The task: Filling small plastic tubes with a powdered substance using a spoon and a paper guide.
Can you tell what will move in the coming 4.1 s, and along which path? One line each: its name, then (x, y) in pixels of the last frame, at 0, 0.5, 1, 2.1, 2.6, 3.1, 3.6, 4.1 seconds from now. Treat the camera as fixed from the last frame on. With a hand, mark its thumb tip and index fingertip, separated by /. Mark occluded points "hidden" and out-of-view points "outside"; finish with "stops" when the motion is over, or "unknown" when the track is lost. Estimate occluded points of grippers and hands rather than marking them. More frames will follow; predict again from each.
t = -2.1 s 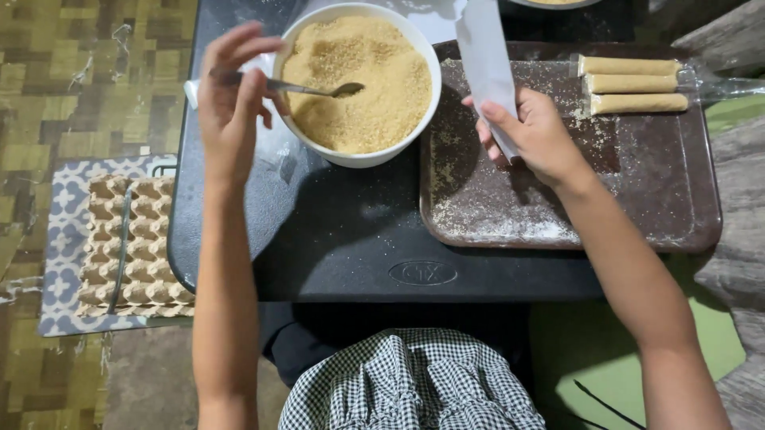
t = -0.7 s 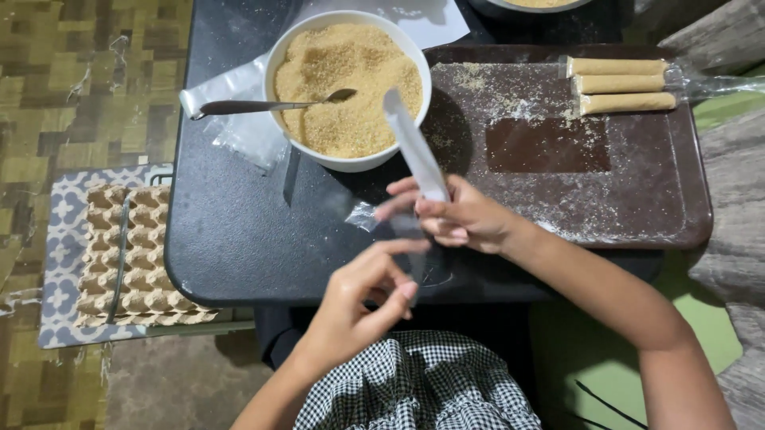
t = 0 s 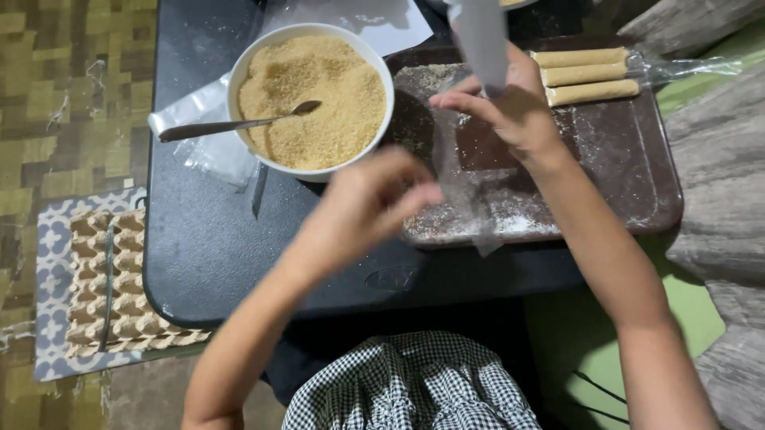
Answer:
white folded paper funnel: (483, 42) (430, 90) (288, 45) (325, 60) (342, 73) (360, 95) stops
narrow clear plastic tube: (457, 179) (440, 177) (448, 172) (451, 172) (462, 172) (470, 173) stops
left hand: (442, 202)/(434, 191) (452, 115)/(451, 110) (347, 53)/(350, 38) (379, 73)/(385, 67) (397, 83)/(398, 70) (402, 104)/(408, 90) (409, 112)/(413, 87) (402, 105)/(406, 92)
right hand: (438, 107)/(450, 37) (433, 124)/(434, 39) (433, 110)/(424, 100) (431, 119)/(431, 108) (433, 112)/(424, 104) (459, 112)/(427, 121) (444, 113)/(434, 120) (436, 120)/(423, 112)

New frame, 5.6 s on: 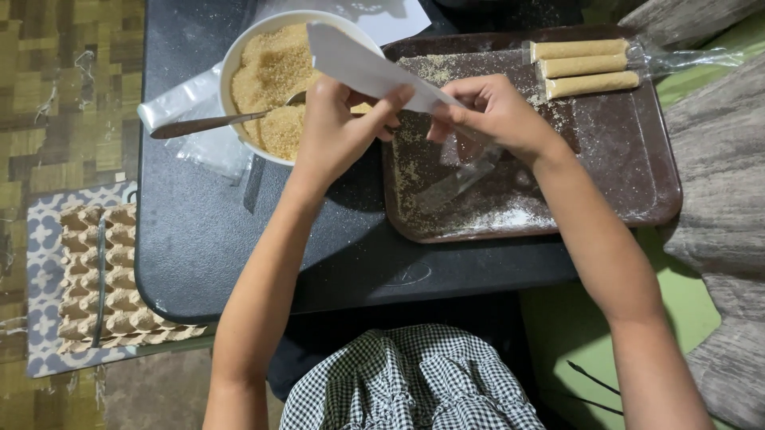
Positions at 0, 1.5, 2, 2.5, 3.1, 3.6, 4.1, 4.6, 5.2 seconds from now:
white folded paper funnel: (373, 74) (387, 61) (381, 77) (362, 59) (367, 82) (366, 92) (367, 88) (363, 82) (357, 72)
metal spoon: (235, 118) (240, 44) (205, 56) (193, 51) (165, 45) (230, 47) (240, 47) (208, 38) (171, 32)
narrow clear plastic tube: (472, 167) (495, 163) (496, 163) (505, 155) (493, 164) (488, 169) (484, 171) stops
left hand: (410, 94)/(405, 81) outside (116, 14)/outside (111, 22)/outside (51, 32)/(70, 14) (139, 22)/(165, 15) (155, 31)/(182, 22) (110, 32)/(137, 18) (60, 38)/(80, 24)
right hand: (436, 115)/(426, 119) (436, 99)/(414, 104) (434, 97)/(430, 123) (421, 72)/(405, 91) (416, 90)/(402, 113) (409, 95)/(396, 119) (408, 94)/(403, 120) (407, 96)/(391, 114) (410, 96)/(406, 120)

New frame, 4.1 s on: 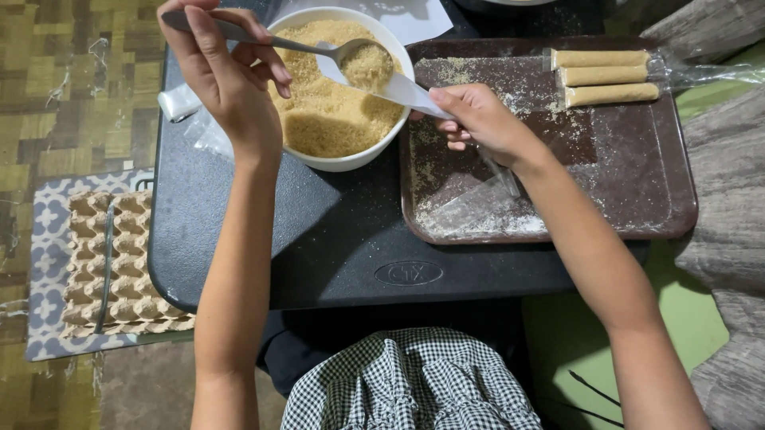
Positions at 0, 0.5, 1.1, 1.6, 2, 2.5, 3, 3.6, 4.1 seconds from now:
white folded paper funnel: (392, 88) (389, 82) (383, 73) (394, 55) (399, 53) (400, 52) (404, 47) (392, 50) (388, 89)
metal spoon: (281, 42) (249, 32) (207, 24) (206, 30) (212, 33) (217, 34) (217, 35) (215, 34) (254, 39)
narrow clear plastic tube: (503, 177) (501, 177) (497, 175) (494, 174) (492, 175) (488, 174) (481, 172) (480, 171) (488, 176)
left hand: (200, 22)/(224, 15) (154, 21)/(180, 8) (101, 25)/(120, 11) (107, 29)/(128, 16) (117, 27)/(139, 16) (126, 25)/(145, 17) (129, 25)/(147, 17) (123, 24)/(139, 13) (145, 22)/(172, 3)
right hand: (433, 97)/(424, 122) (432, 98)/(414, 116) (435, 99)/(428, 123) (448, 90)/(421, 113) (448, 87)/(420, 107) (448, 84)/(420, 105) (448, 86)/(421, 102) (448, 85)/(421, 105) (435, 100)/(432, 129)

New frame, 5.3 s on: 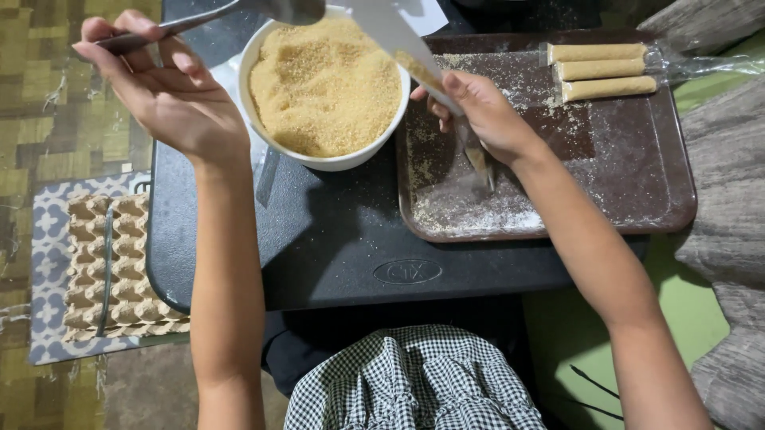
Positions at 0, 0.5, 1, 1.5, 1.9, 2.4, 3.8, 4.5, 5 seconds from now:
white folded paper funnel: (400, 42) (439, 36) (503, 25) (661, 2) (651, 8) (388, 52) (363, 91) (374, 79) (417, 89)
metal spoon: (209, 16) (226, 38) (241, 47) (245, 47) (243, 48) (270, 66) (299, 65) (318, 69) (325, 69)
narrow clear plastic tube: (480, 167) (471, 154) (466, 139) (524, 120) (544, 140) (522, 174) (501, 174) (506, 174) (533, 173)
left hand: (90, 54)/(112, 26) (110, 44)/(152, 28) (153, 35)/(195, 33) (152, 33)/(194, 32) (152, 31)/(192, 31) (198, 25)/(230, 28) (209, 36)/(241, 35) (223, 75)/(260, 63) (237, 77)/(271, 63)
right hand: (445, 78)/(418, 102) (472, 66)/(434, 80) (480, 56)/(463, 50) outside outside/(621, 15) (452, 68)/(444, 103) (421, 109)/(402, 128) (429, 105)/(411, 125) (459, 103)/(457, 111)

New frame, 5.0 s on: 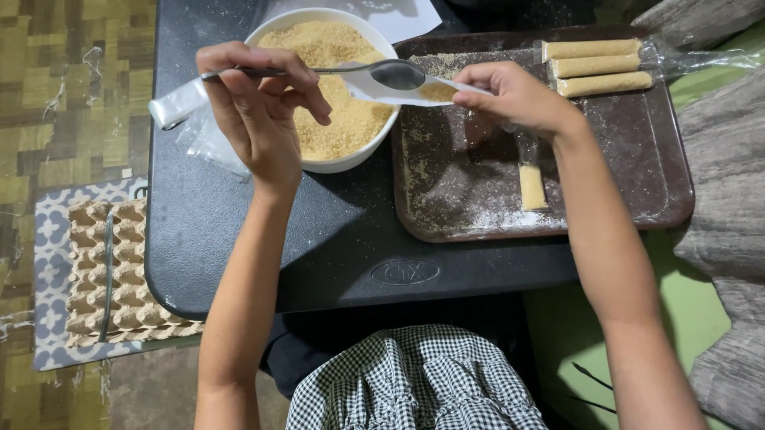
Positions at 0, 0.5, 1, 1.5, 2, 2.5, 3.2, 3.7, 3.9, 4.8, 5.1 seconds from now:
white folded paper funnel: (412, 88) (399, 86) (416, 37) (523, 1) outside outside (405, 7) (320, 53) (312, 59) (247, 35) (249, 35)
metal spoon: (317, 70) (327, 76) (306, 71) (260, 59) (252, 56) (243, 57) (268, 76) (300, 92) (304, 92) stops
narrow clear plastic tube: (530, 170) (530, 170) (530, 172) (519, 161) (538, 140) (532, 114) (501, 116) (489, 131) (482, 131) (411, 126) (411, 128)
left hand: (229, 81)/(263, 65) (247, 76)/(280, 67) (202, 64)/(238, 60) (144, 57)/(185, 46) (137, 51)/(174, 44) (129, 55)/(167, 44) (184, 38)/(218, 23) (255, 47)/(285, 12) (266, 37)/(292, 69) (326, 57)/(331, 66) (324, 56)/(331, 62)
right hand: (454, 101)/(453, 110) (445, 120)/(444, 118) (447, 92)/(444, 101) (525, 27)/(494, 52) outside/(582, 17) (503, 25)/(517, 50) (448, 69)/(440, 62) (392, 88)/(383, 98) (366, 99)/(359, 96) (456, 78)/(436, 41) (496, 131)/(479, 110)

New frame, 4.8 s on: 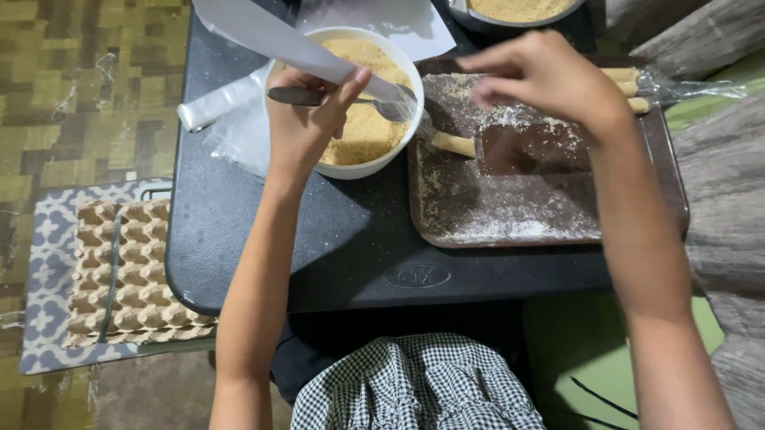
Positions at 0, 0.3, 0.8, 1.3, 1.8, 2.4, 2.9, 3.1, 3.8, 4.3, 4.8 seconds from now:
white folded paper funnel: (296, 50) (299, 50) (296, 43) (417, 31) (523, 20) (384, 79) (391, 79) (391, 81) (387, 98) (381, 103) (378, 96)
metal spoon: (344, 102) (344, 99) (321, 100) (320, 87) (286, 71) (278, 67) (304, 85) (269, 80) (245, 73) (302, 74) (321, 75)
narrow clear plastic tube: (438, 137) (437, 139) (442, 143) (504, 111) (604, 172) (481, 160) (488, 162) (493, 167) (500, 169) (530, 171) (532, 171)
left hand: (366, 73)/(366, 81) (365, 72)/(368, 77) (365, 78)/(368, 81) (261, 48)/(297, 29) (200, 60)/(231, 26) (197, 69)/(231, 40) (241, 49)/(276, 55) (178, 55)/(221, 51) (128, 60)/(176, 46) (207, 61)/(247, 51) (229, 68)/(268, 46)
right hand: (476, 97)/(458, 63) (506, 147)/(491, 128) (368, 109)/(347, 65) outside/(607, 13) (540, 46)/(525, 65) (435, 113)/(424, 133) (434, 114)/(435, 132) (437, 115)/(431, 138) (437, 110)/(422, 141) (424, 117)/(411, 144) (427, 115)/(413, 138)

